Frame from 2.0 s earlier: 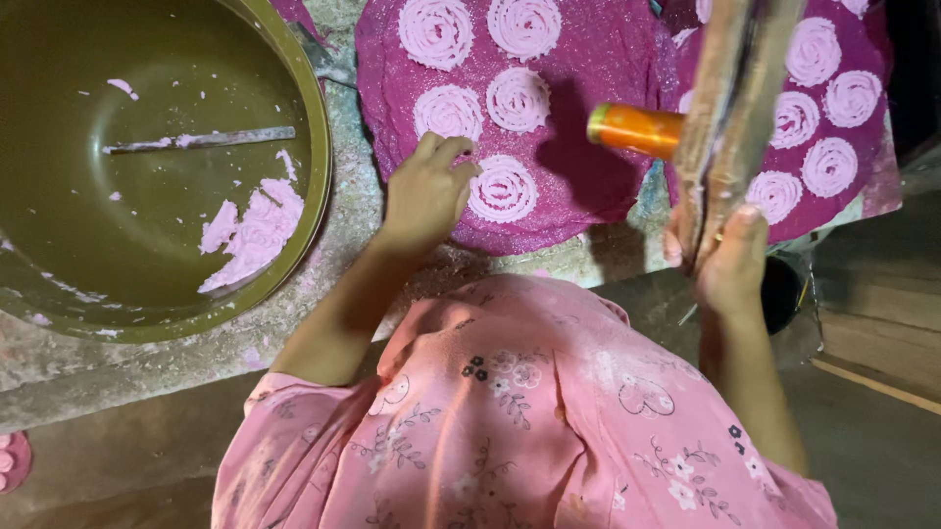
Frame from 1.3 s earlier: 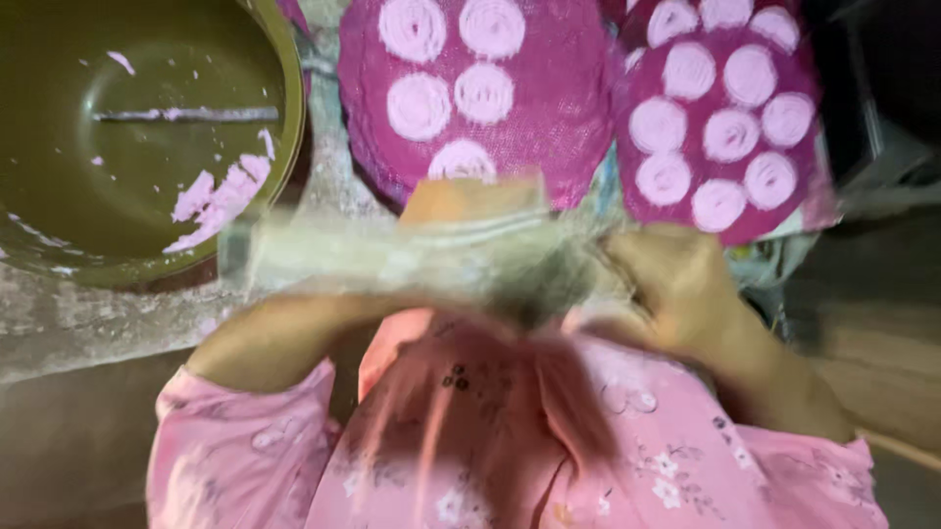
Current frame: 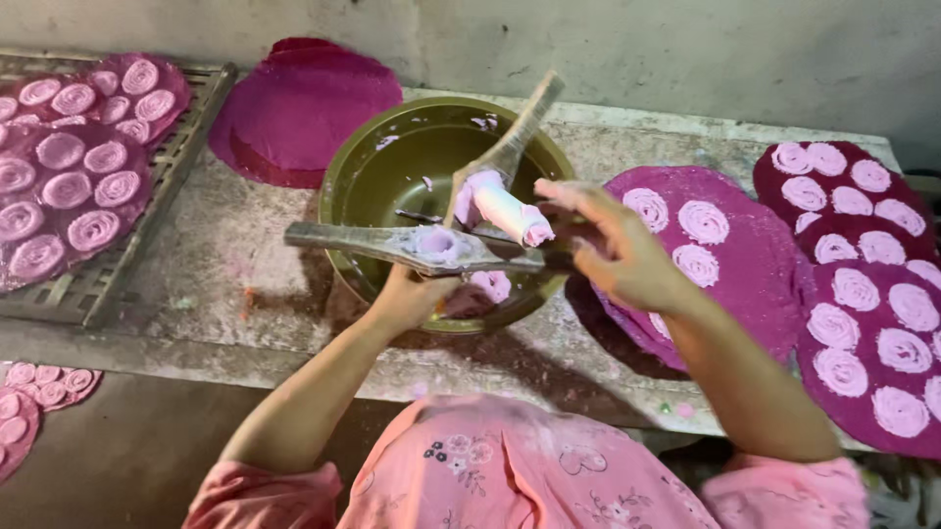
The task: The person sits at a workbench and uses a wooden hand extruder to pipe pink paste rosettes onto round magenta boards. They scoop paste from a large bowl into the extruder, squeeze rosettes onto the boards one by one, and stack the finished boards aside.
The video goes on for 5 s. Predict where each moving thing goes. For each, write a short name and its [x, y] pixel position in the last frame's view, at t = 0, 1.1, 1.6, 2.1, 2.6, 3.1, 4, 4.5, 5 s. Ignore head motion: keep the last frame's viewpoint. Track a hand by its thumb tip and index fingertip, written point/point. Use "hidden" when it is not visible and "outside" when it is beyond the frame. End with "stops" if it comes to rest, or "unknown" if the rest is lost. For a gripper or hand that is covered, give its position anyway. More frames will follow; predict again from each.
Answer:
wooden hand extruder: [459, 228] [361, 239] [363, 253] [373, 261] [368, 239] [451, 243] [440, 195] [459, 244] [442, 236]
thin metal spatula: [421, 216] [474, 243] [520, 286] [503, 314] [492, 335] [493, 266] [482, 239] [490, 257] [469, 251]
left hand: [464, 281]/[467, 259] [388, 261]/[354, 228] [394, 274]/[361, 244] [398, 275]/[365, 249] [397, 266]/[381, 244] [460, 269]/[463, 245] [440, 225]/[428, 195] [463, 274]/[459, 217] [449, 274]/[445, 218]
right hand: [579, 239]/[545, 192] [484, 253]/[469, 243] [536, 305]/[532, 290] [534, 340]/[547, 346] [535, 350]/[534, 352] [529, 280]/[526, 274] [491, 268]/[490, 241] [514, 284]/[501, 274] [489, 270]/[483, 254]

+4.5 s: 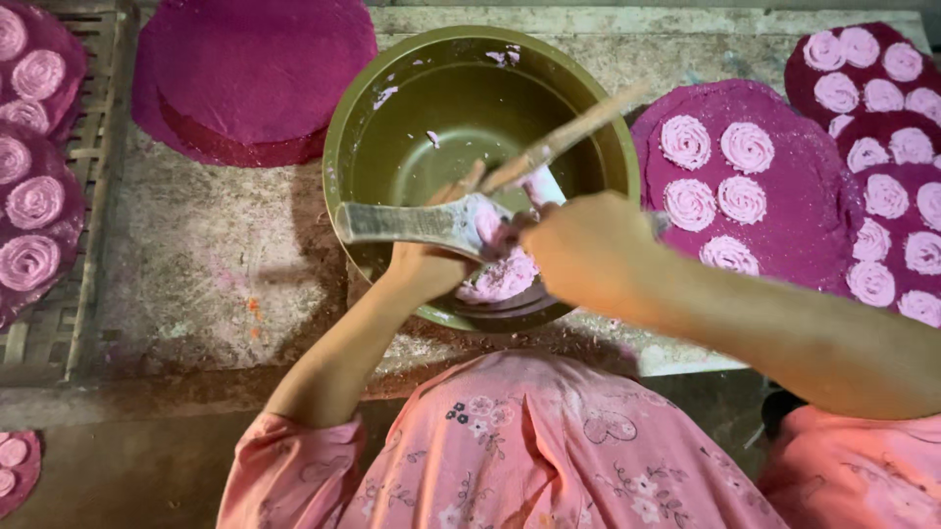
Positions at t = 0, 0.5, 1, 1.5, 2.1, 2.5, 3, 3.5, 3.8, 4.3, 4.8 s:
wooden hand extruder: [485, 209] [466, 203] [413, 155] [389, 141] [550, 241] [524, 149] [792, 197] [933, 210] [804, 250] [777, 225] [790, 218]
thin metal spatula: [529, 223] [510, 224] [487, 196] [498, 270] [509, 190] stops
round magenta board with rosettes: [747, 191] [747, 191] [747, 191] [747, 191] [747, 191] [747, 191] [742, 191] [692, 198] [735, 196] stops
left hand: [493, 242]/[482, 177] [480, 247]/[466, 181] [428, 189]/[407, 148] [416, 194]/[408, 168] [566, 266]/[559, 226] [527, 177]/[507, 151] [652, 246]/[628, 202] [611, 193]/[605, 148] [731, 143]/[782, 112] [687, 158]/[706, 148] [689, 134]/[711, 138]
right hand: [567, 254]/[544, 241] [542, 247]/[530, 226] [517, 233]/[515, 206] [532, 254]/[527, 212] [660, 278]/[687, 215] [603, 181]/[612, 61] [908, 301]/[805, 232] outside/[876, 242] [932, 274]/[819, 291] [846, 260]/[812, 302] [857, 257]/[831, 302]

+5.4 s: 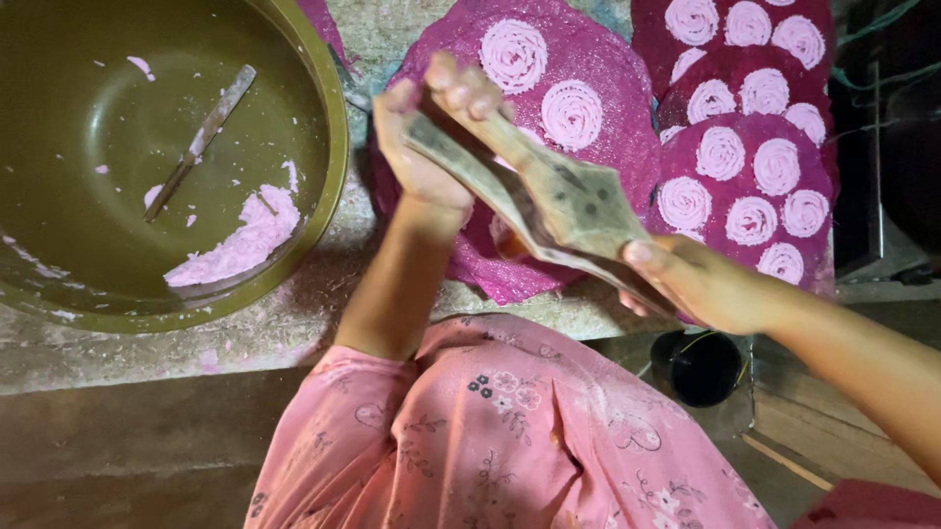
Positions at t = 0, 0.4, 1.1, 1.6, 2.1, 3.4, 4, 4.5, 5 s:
wooden hand extruder: [556, 203] [547, 171] [549, 154] [522, 167] [528, 187] [733, 274] [647, 227] [612, 168] [625, 165]
left hand: [406, 84]/[436, 92] [400, 49]/[432, 56] [398, 25]/[441, 35] [347, 19]/[400, 47] [457, 227]/[457, 194] [476, 272]/[496, 261] [512, 131]/[568, 96] [489, 41]/[527, 71] [487, 25]/[528, 58]
right hand: [639, 244]/[633, 295] [621, 220]/[624, 265] [627, 201]/[627, 243] [599, 212]/[591, 252] [610, 242]/[585, 266] [755, 364]/[680, 306] [715, 287]/[642, 278] [671, 210]/[666, 250] [689, 204]/[690, 251]

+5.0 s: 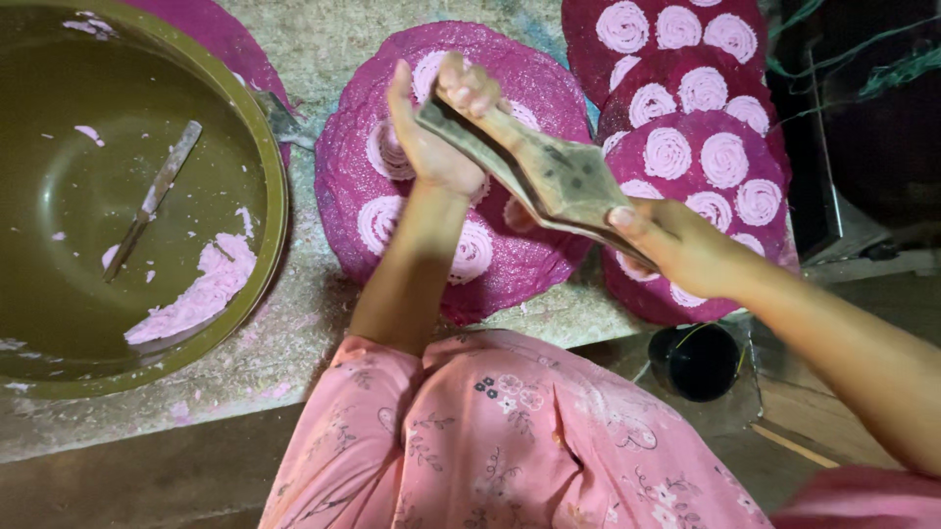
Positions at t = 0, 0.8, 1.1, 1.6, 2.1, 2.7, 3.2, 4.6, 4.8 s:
wooden hand extruder: [556, 179] [578, 138] [553, 177] [531, 147] [607, 126] [639, 71] [679, 167] [738, 280] [680, 287]
left hand: [403, 62]/[446, 88] [419, 24]/[462, 48] [400, 60]/[440, 84] [384, 28]/[423, 57] outside/[507, 25] [558, 126]/[566, 114] [484, 192]/[492, 182] [464, 214]/[487, 174] [386, 237]/[396, 187]
right hand: [623, 210]/[637, 254] [636, 172]/[643, 212] [618, 203]/[626, 252] [595, 181]/[597, 219] [659, 164]/[659, 196] [680, 127]/[669, 163] [713, 235]/[655, 236] [738, 341]/[680, 318] [672, 346]/[629, 326]

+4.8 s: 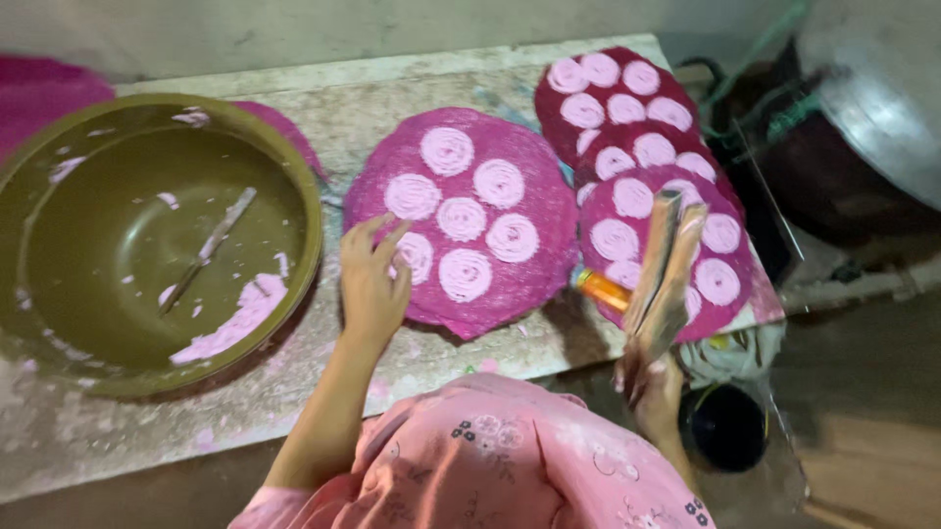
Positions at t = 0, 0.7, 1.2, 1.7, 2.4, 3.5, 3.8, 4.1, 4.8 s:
wooden hand extruder: [657, 301] [270, 352] outside outside stops
round magenta board with rosettes: [462, 219] [462, 219] [462, 219] [462, 219] [457, 219] [560, 108] stops
right hand: [662, 357]/[623, 350] [355, 318]/[356, 301] [555, 227]/[566, 219] [552, 193]/[573, 189] [567, 186]/[569, 188] [657, 127]/[670, 110] [590, 238]/[592, 219] [483, 289]/[473, 269] [282, 396]/[269, 384]

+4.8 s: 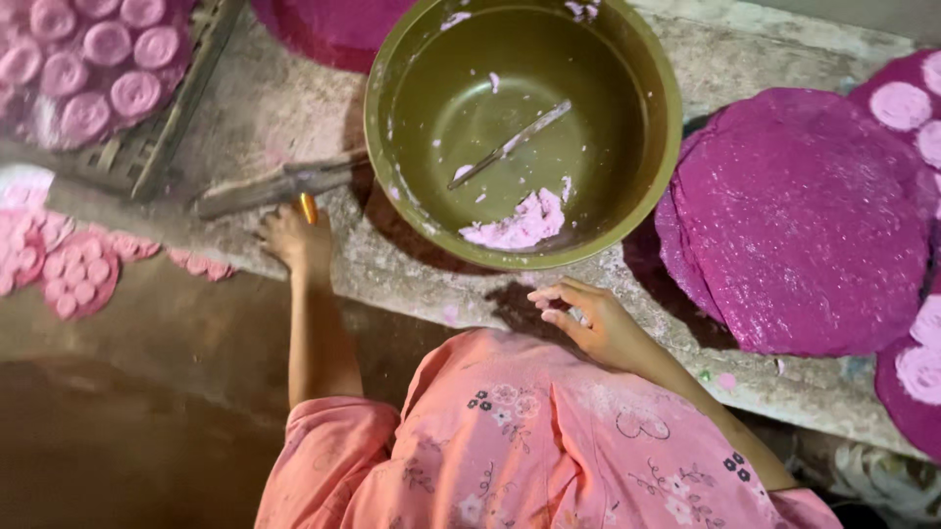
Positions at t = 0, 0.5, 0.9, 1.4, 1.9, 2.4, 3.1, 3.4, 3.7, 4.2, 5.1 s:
wooden hand extruder: [291, 185] [344, 171] [529, 270] [558, 337] [582, 219] [511, 117] [478, 102] [424, 115] [423, 132] [447, 185] [455, 174]
thin metal spatula: [509, 144] [509, 144] [509, 144] [509, 144] [509, 144] [511, 146] [514, 148] [515, 149] [522, 175] [583, 230] [523, 271]
left hand: [324, 198]/[281, 192] [383, 195]/[363, 166] [555, 281]/[567, 261] [534, 275]/[557, 275] [528, 243]/[559, 225] [506, 165]/[505, 139] [500, 128]/[503, 96] [446, 130]/[417, 85] [431, 123]/[422, 89] [404, 148]/[438, 136] [466, 163]/[430, 122]
right hand: [548, 317]/[538, 300] [638, 310]/[656, 232] [625, 338]/[647, 293] [725, 399]/[709, 388] [740, 154]/[741, 114] [645, 189]/[614, 127] [567, 137]/[513, 93] [531, 142]/[524, 134] [532, 176]/[522, 171] [602, 273]/[604, 242] [559, 309]/[570, 311]

